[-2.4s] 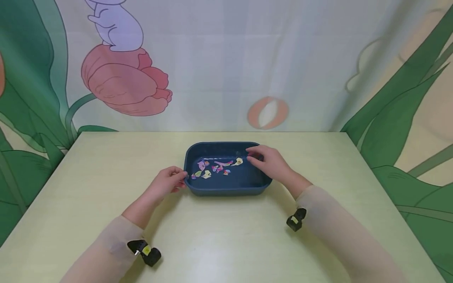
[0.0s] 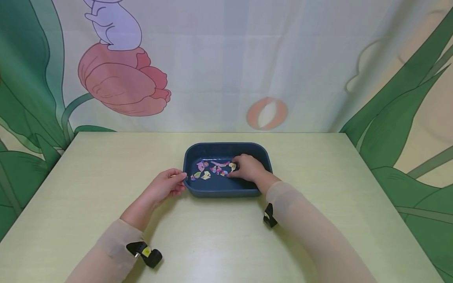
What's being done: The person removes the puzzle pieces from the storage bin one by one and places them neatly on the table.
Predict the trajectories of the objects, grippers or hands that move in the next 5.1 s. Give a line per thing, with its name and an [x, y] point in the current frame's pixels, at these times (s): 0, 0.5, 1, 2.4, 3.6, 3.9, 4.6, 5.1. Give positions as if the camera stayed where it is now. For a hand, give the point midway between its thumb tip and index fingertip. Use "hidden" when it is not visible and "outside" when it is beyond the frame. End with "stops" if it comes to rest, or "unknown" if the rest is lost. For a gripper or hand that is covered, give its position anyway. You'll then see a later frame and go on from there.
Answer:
pale yellow puzzle piece: [232, 166] [229, 161] [233, 158] [265, 156] [280, 164] stops
right hand: [230, 167] [227, 162] [230, 160] [258, 157] [272, 163] [273, 163] [272, 156] [262, 148]

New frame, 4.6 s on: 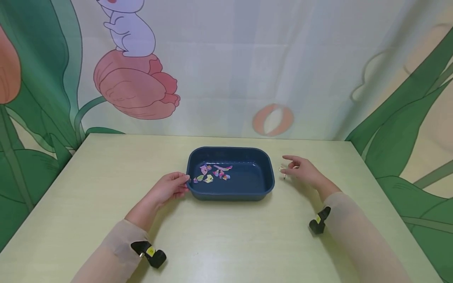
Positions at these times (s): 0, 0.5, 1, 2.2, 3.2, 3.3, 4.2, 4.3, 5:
small blue and pink puzzle piece: [226, 177] [226, 177] [226, 177] [226, 177] [227, 178] [227, 178] [227, 178] [235, 187] [234, 184]
right hand: [277, 161] [267, 153] [255, 151] [228, 162] [227, 176] [227, 176] [227, 175] [228, 174] [231, 182]

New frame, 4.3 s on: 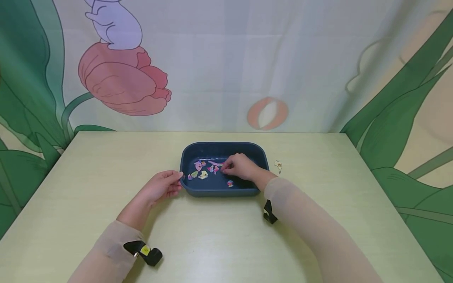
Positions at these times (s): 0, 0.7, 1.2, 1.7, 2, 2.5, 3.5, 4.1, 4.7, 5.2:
small blue and pink puzzle piece: [230, 183] [230, 180] [229, 178] [227, 176] [222, 170] [223, 171] [224, 161] [229, 163] [246, 163] [254, 162]
right hand: [223, 170] [226, 178] [226, 168] [225, 164] [224, 165] [224, 170] [224, 162] [230, 163] [245, 164] [253, 162]

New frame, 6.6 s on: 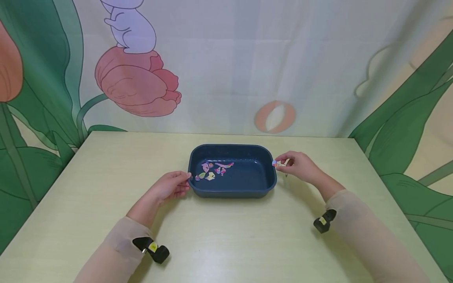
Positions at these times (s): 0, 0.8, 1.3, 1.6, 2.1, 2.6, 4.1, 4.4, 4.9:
small blue and pink puzzle piece: [275, 164] [289, 164] [295, 167] stops
right hand: [273, 164] [286, 164] [290, 166] [293, 168] [292, 168] [292, 162] [241, 153] [233, 155] [225, 162]

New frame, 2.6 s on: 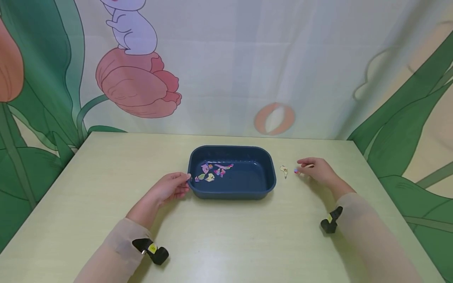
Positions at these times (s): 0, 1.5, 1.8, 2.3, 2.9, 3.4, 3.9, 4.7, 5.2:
right hand: [291, 163] [240, 154] [232, 156] [225, 163] [226, 171] [223, 172] stops

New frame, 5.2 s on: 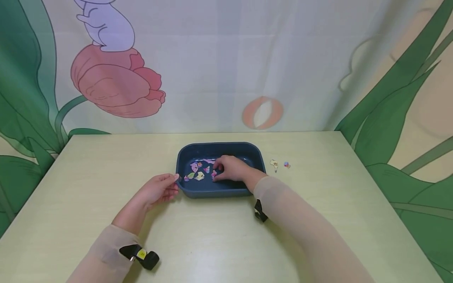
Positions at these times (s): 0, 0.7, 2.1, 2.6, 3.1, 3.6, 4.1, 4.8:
small bright pink puzzle piece: [214, 175] [212, 169] [239, 158] [248, 160] [259, 161] [269, 162] [277, 163] [288, 164]
right hand: [214, 173] [213, 167] [237, 159] [247, 160] [256, 161] [265, 161] [272, 162] [283, 162]

